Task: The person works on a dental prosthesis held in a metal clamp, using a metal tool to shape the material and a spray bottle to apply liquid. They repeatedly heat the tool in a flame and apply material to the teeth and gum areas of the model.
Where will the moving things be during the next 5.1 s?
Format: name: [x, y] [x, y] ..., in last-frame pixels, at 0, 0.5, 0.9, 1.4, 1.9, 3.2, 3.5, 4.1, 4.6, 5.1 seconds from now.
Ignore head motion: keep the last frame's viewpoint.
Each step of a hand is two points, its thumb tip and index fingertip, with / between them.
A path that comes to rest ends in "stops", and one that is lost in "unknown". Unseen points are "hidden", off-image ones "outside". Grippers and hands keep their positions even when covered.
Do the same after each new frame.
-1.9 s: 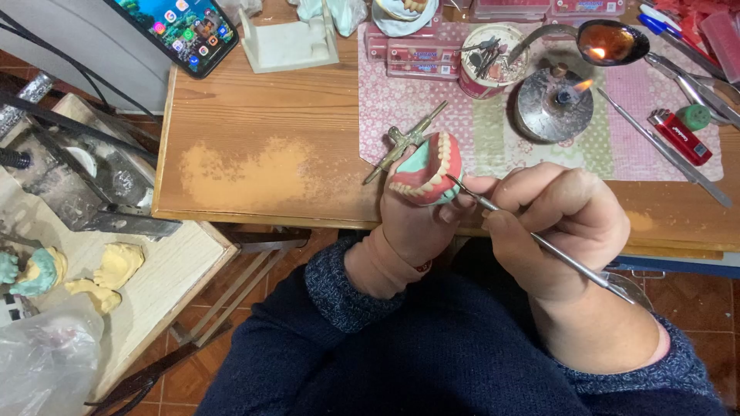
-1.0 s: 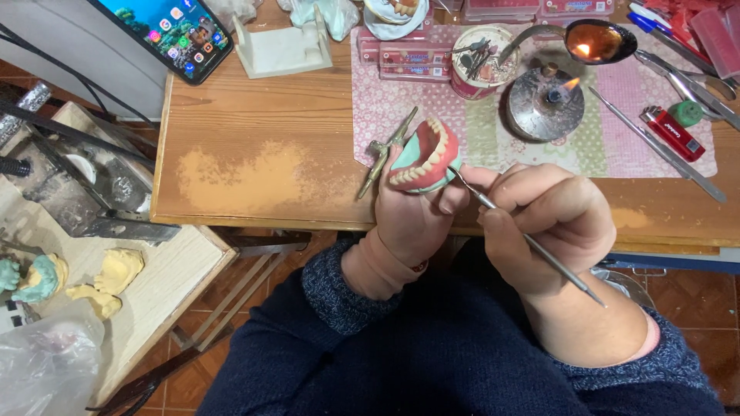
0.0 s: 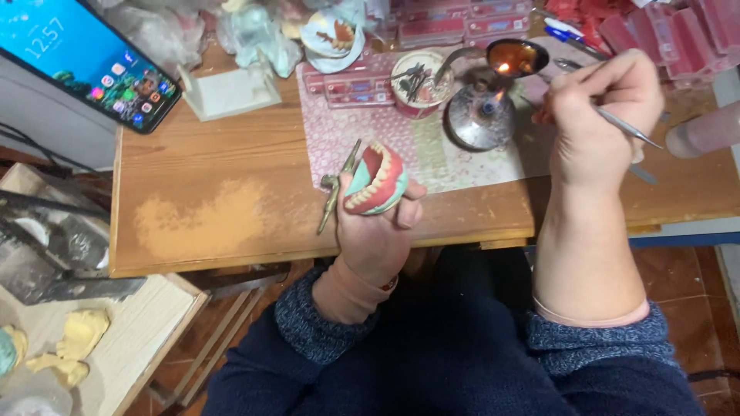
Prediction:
wax denture model on metal clamp: [375, 179] [371, 178] [375, 178] [380, 176] [382, 175] [382, 174] [381, 173] [372, 171] [386, 165] [407, 166]
metal wax spatula with thick handle: [601, 112] [595, 106] [493, 221] [465, 230] [469, 227] [463, 236] [535, 202] [594, 103] [622, 107] [528, 126]
left hand: [338, 173]/[398, 172] [334, 174]/[396, 170] [337, 168]/[393, 160] [346, 167]/[407, 157] [343, 171]/[390, 158] [343, 169]/[393, 154] [344, 166]/[399, 157] [334, 169]/[391, 158] [342, 166]/[387, 141] [368, 175]/[377, 138]
right hand: [569, 74]/[589, 95] [559, 74]/[580, 92] [453, 190]/[488, 199] [425, 204]/[455, 220] [430, 202]/[461, 218] [426, 213]/[454, 221] [496, 163]/[537, 166] [564, 80]/[584, 93] [623, 177]/[610, 77] [540, 139]/[542, 125]

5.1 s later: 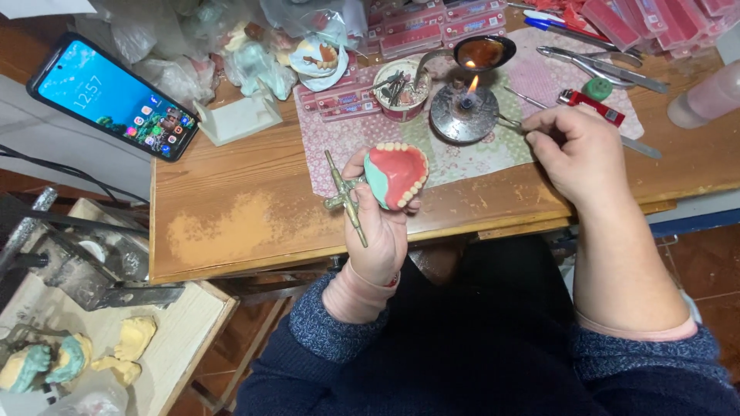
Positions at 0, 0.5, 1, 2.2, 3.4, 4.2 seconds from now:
wax denture model on metal clamp: [393, 176] [399, 157] [408, 172] [388, 162] [382, 174] [371, 185]
metal wax spatula with thick handle: [517, 126] [539, 134] stops
translucent plastic squeeze bottle with nozzle: [706, 98] [706, 98] [706, 98] outside [455, 206] [454, 192]
left hand: [356, 187]/[365, 153] [417, 202]/[365, 145] [435, 213]/[376, 168] [405, 169]/[402, 127] [394, 160]/[389, 130] [390, 167]/[382, 140]
right hand: [531, 138]/[531, 124] [486, 166]/[488, 155] [428, 206]/[412, 168] [698, 111]/outside [456, 245]/[451, 182] [449, 223]/[447, 168]

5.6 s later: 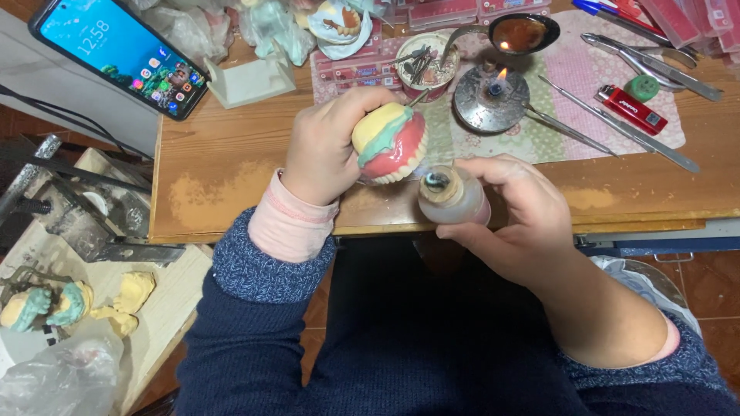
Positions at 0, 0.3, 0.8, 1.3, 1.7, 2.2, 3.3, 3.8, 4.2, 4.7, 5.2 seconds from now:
wax denture model on metal clamp: [390, 143] [390, 139] [385, 145] [410, 162] [405, 161] [407, 164] [399, 157] stops
thin metal wax carver: [592, 112] [592, 112] [592, 112] [592, 112] [592, 112] [583, 112] [553, 158] [545, 148] [555, 160] stops
translucent plastic squeeze bottle with nozzle: [453, 199] [473, 179] [574, 140] outside [736, 124] stops
left hand: [402, 135]/[393, 100] [401, 135]/[392, 96] [391, 140]/[385, 104] [407, 149]/[412, 126] [404, 147]/[408, 127] [410, 148]/[412, 131] [413, 148]/[407, 124] [415, 147]/[408, 125] [415, 151]/[408, 125] stops
right hand: [440, 228]/[463, 163] [461, 214]/[488, 145] [551, 180]/[589, 126] outside [661, 115]/[669, 121] [613, 128]/[614, 116] [517, 144]/[498, 137] [490, 151]/[493, 145] [482, 161]/[497, 150] [477, 164]/[491, 152] [470, 171]/[484, 160]

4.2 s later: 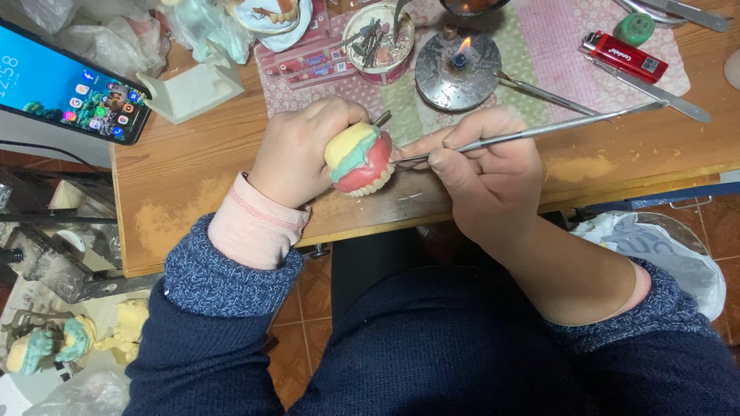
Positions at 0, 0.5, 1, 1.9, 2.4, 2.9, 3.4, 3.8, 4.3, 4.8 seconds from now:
wax denture model on metal clamp: [361, 159] [361, 159] [361, 159] [361, 158] [365, 155] [368, 155] [369, 154] [362, 147] stops
thin metal wax carver: [528, 134] [523, 136] [524, 136] [523, 138] [523, 136] [445, 180] [429, 190] [462, 150] outside outside
left hand: [375, 146]/[360, 120] [373, 146]/[361, 119] [374, 150]/[360, 120] [374, 150]/[360, 120] [375, 139]/[361, 117] [366, 140]/[359, 116] stops
right hand: [442, 152]/[455, 138] [437, 156]/[450, 141] [432, 164]/[444, 150] [433, 163]/[438, 155] [441, 162]/[455, 153] [430, 156]/[441, 149] [426, 158]/[439, 155] [432, 154]/[446, 143] outside outside

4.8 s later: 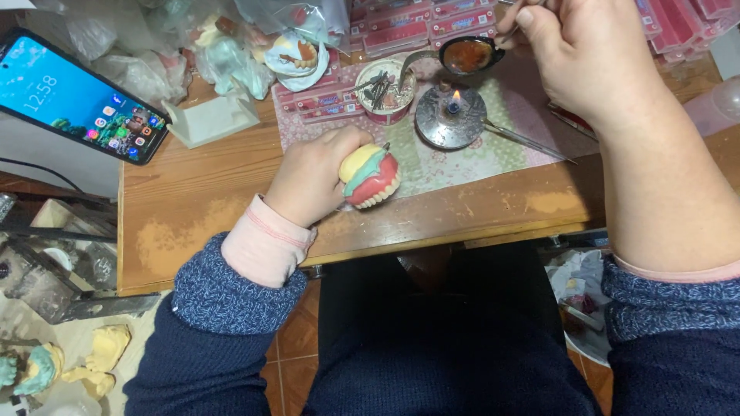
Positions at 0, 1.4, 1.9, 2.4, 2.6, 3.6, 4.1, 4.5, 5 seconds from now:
wax denture model on metal clamp: [370, 176] [353, 199] [353, 169] [363, 169] [362, 171] [359, 172] [357, 170] [367, 157] [372, 152]
thin metal wax carver: [515, 25] [555, 98] [550, 122] stops
translucent plastic squeeze bottle with nozzle: [715, 109] [715, 109] [715, 109] [581, 139] [463, 191] [432, 210] [437, 205] [443, 179] [429, 189]
left hand: [375, 169]/[368, 149] [364, 169]/[360, 156] [365, 168]/[361, 137] [378, 180]/[381, 150] [377, 183]/[383, 156] [378, 180]/[384, 161] [376, 183]/[381, 160] [380, 173]/[371, 134] [378, 168]/[362, 130]
right hand: [527, 10]/[512, 23] [577, 125]/[584, 120] [723, 129]/outside [552, 164]/[592, 116] [467, 217]/[475, 161] [445, 238]/[432, 179] [449, 233]/[437, 177] [447, 211]/[455, 154] [434, 216]/[451, 157]

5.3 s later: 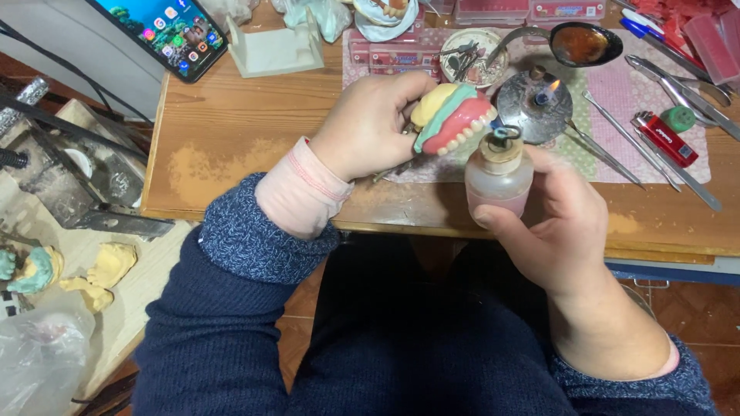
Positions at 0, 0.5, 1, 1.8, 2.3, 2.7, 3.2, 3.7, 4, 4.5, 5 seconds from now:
wax denture model on metal clamp: [452, 119] [452, 118] [453, 116] [449, 111] [446, 102] [442, 98] [440, 93] [438, 99] stops
translucent plastic squeeze bottle with nozzle: [498, 179] [510, 165] [503, 179] [517, 170] [483, 185] [475, 171] [459, 164] [472, 157] [508, 150] [511, 153] [522, 148]
left hand: [450, 136]/[441, 99] [450, 137]/[435, 103] [437, 128]/[430, 96] [452, 131]/[433, 92] [447, 128]/[432, 89] [441, 130]/[430, 95] [435, 139]/[438, 107] [431, 146]/[449, 117] stops
right hand: [478, 210]/[510, 145] [487, 195]/[527, 140] [482, 205]/[514, 147] [490, 200]/[528, 151] [464, 213]/[491, 162] [458, 197]/[490, 146] [443, 188]/[480, 134] [448, 181]/[491, 124] [472, 182]/[512, 122] [470, 184]/[506, 130] [485, 183]/[520, 131]

